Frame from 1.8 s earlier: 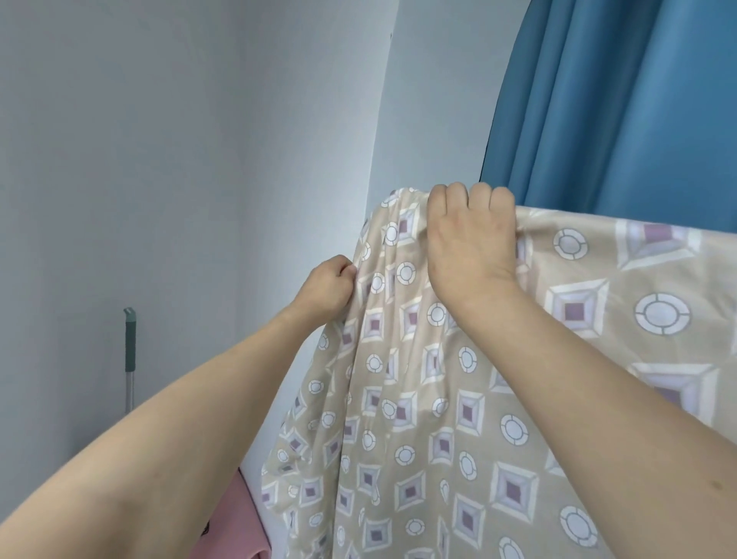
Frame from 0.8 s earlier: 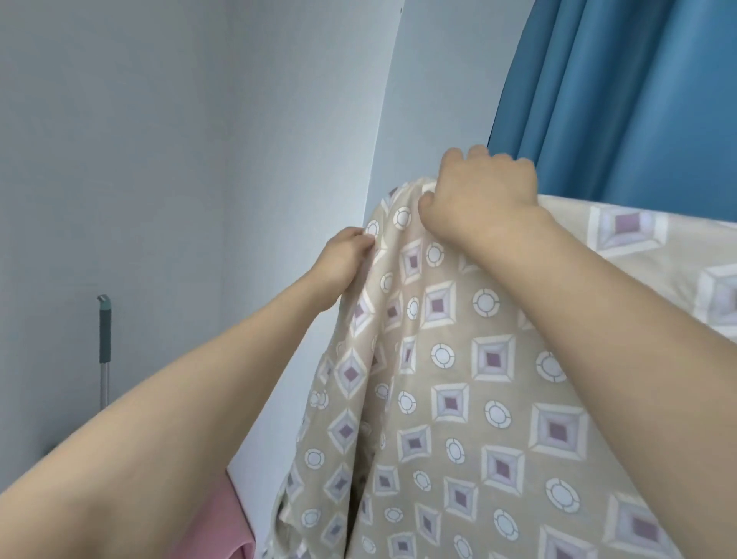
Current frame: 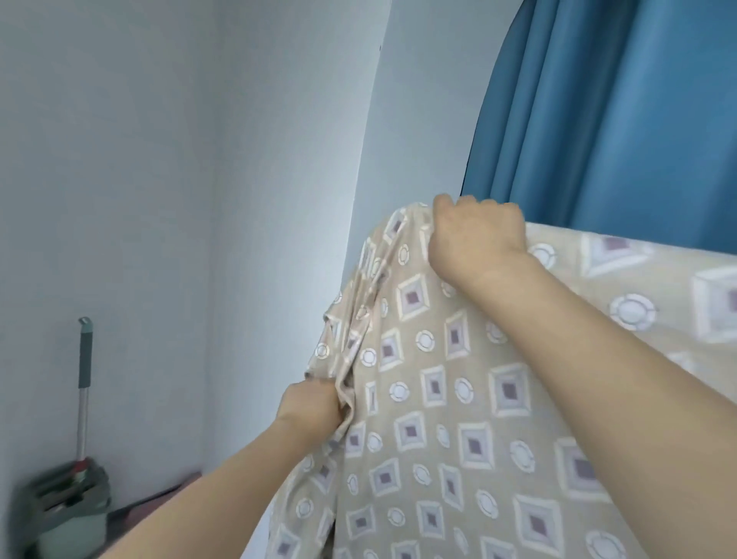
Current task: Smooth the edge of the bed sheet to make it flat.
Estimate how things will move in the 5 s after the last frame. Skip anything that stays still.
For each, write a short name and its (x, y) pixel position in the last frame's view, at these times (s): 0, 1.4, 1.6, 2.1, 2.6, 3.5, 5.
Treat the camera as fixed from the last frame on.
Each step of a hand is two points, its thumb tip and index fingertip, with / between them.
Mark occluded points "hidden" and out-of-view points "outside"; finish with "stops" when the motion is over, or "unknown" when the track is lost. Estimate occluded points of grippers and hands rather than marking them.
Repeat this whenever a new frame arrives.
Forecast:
beige patterned bed sheet: (489, 398) (501, 434) (501, 445) (509, 422) (493, 441) (432, 496) (600, 472)
left hand: (327, 402)/(327, 406) (354, 415)/(338, 389) (347, 428)/(324, 439) (340, 472)/(305, 458) outside outside (539, 187)/(484, 228)
right hand: (452, 225)/(450, 200) (492, 224)/(480, 226) (459, 269)/(464, 221) (420, 485)/(409, 419) outside/(403, 500) outside/(342, 548) (604, 237)/(643, 243)

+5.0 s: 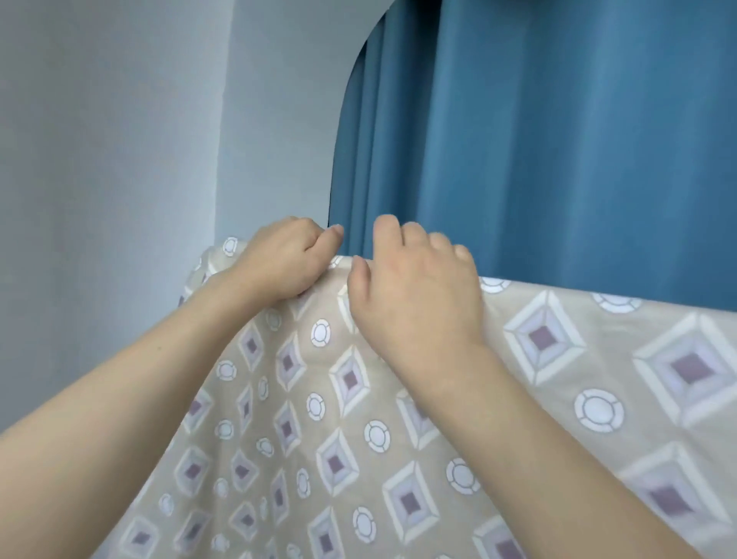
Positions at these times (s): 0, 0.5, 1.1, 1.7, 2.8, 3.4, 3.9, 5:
beige patterned bed sheet: (391, 438) (477, 405) outside outside hidden hidden hidden hidden
left hand: (340, 223)/(303, 259) (423, 235)/(416, 251) outside outside unknown
right hand: (371, 261)/(391, 264) (593, 259)/(622, 317) outside unknown

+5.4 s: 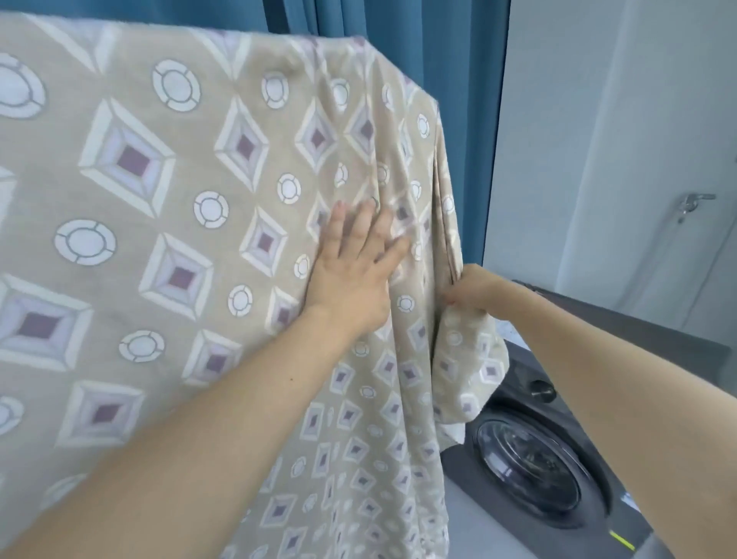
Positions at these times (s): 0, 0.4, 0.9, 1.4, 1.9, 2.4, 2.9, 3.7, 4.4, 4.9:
beige patterned bed sheet: (248, 294) (267, 324) (246, 327) (244, 300) (75, 258) outside outside hidden hidden hidden
left hand: (387, 280)/(406, 226) (363, 327)/(365, 322) (392, 299)/(393, 284) (218, 52)/(225, 14) (214, 68)/(250, 85) (174, 108)/(186, 108) unknown
right hand: (449, 298)/(450, 299) (483, 354)/(475, 352) (446, 310)/(458, 298) (329, 20)/(323, 13) (341, 20)/(328, 52) outside/(210, 39) outside unknown

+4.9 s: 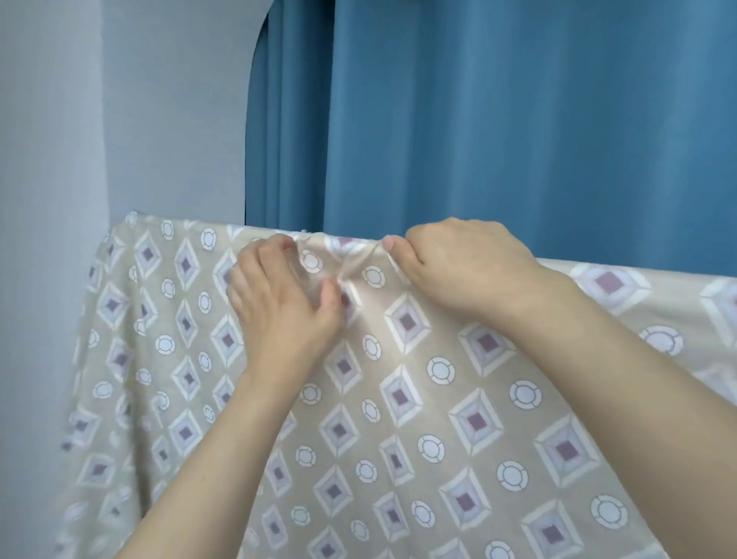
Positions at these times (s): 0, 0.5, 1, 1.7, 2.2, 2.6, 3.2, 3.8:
beige patterned bed sheet: (380, 403) (328, 400) (269, 384) (224, 374) (163, 344) (140, 335) (104, 328) (67, 360)
left hand: (324, 279)/(287, 249) (295, 279)/(282, 305) (129, 263)/(113, 253) (135, 332)/(134, 347) (128, 289)/(139, 290) (127, 288)/(140, 306) (137, 310)/(141, 321) (107, 338)/(93, 350)
right hand: (388, 227)/(429, 268) (309, 239)/(336, 246) (222, 232)/(233, 231) (136, 231)/(152, 209) (124, 219)/(123, 237) (127, 222)/(103, 235) (119, 219)/(119, 241) (133, 227)/(142, 239)

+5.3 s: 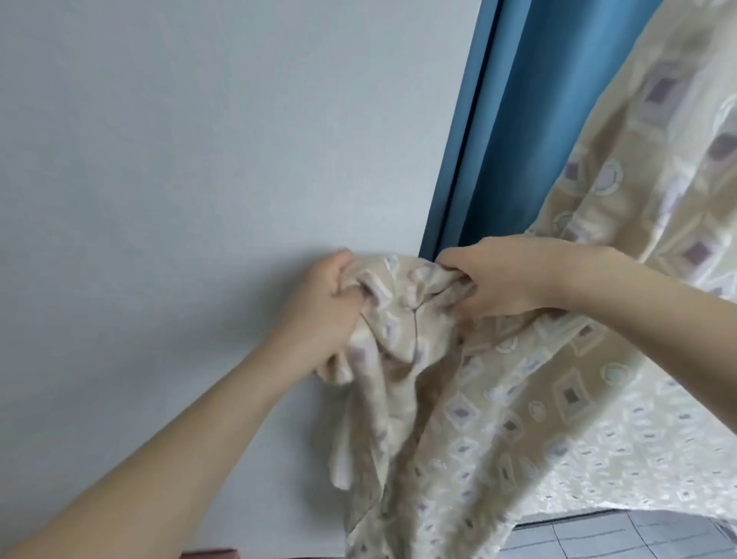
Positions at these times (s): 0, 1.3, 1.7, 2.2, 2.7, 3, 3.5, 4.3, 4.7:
beige patterned bed sheet: (564, 357) outside outside outside outside outside outside outside outside
left hand: (358, 286)/(365, 284) outside outside outside outside/(627, 9) outside outside (636, 168)/(570, 136) (704, 69)/(614, 70)
right hand: (458, 299)/(462, 289) outside outside outside outside outside outside outside outside

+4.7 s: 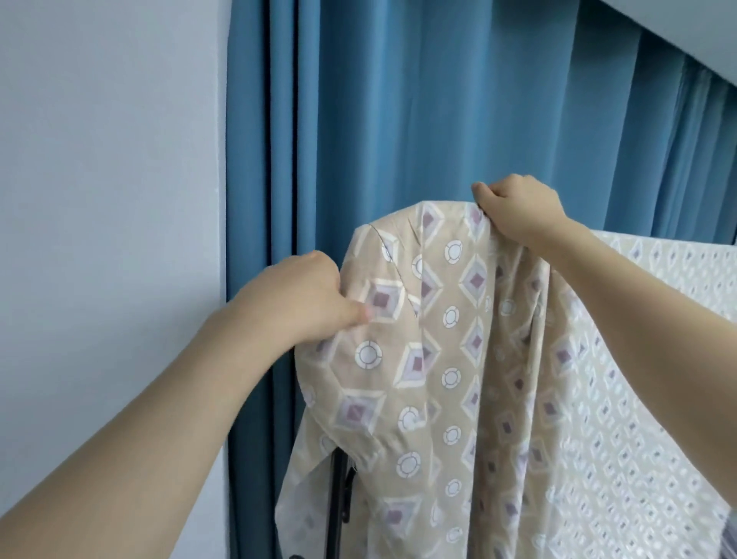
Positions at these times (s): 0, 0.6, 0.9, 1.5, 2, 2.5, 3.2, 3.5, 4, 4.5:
beige patterned bed sheet: (512, 386) (465, 390) (458, 389) (484, 376) (486, 402) (499, 398) (551, 366) (542, 345) (562, 333) (594, 330)
left hand: (376, 306)/(324, 311) (301, 187)/(284, 210) (355, 218)/(341, 237) (361, 224)/(352, 246) (367, 318)/(340, 347) (368, 276)/(337, 310) (498, 170)/(483, 164) (542, 203)/(506, 230) (600, 204)/(578, 215) (603, 225)/(574, 250)
right hand: (483, 183)/(506, 213) (433, 181)/(463, 222) (446, 178)/(454, 215) (450, 176)/(474, 202) (399, 191)/(442, 223) (440, 178)/(476, 220) (527, 187)/(545, 233) (567, 205)/(585, 239) (599, 210)/(615, 240) (651, 222)/(655, 253)

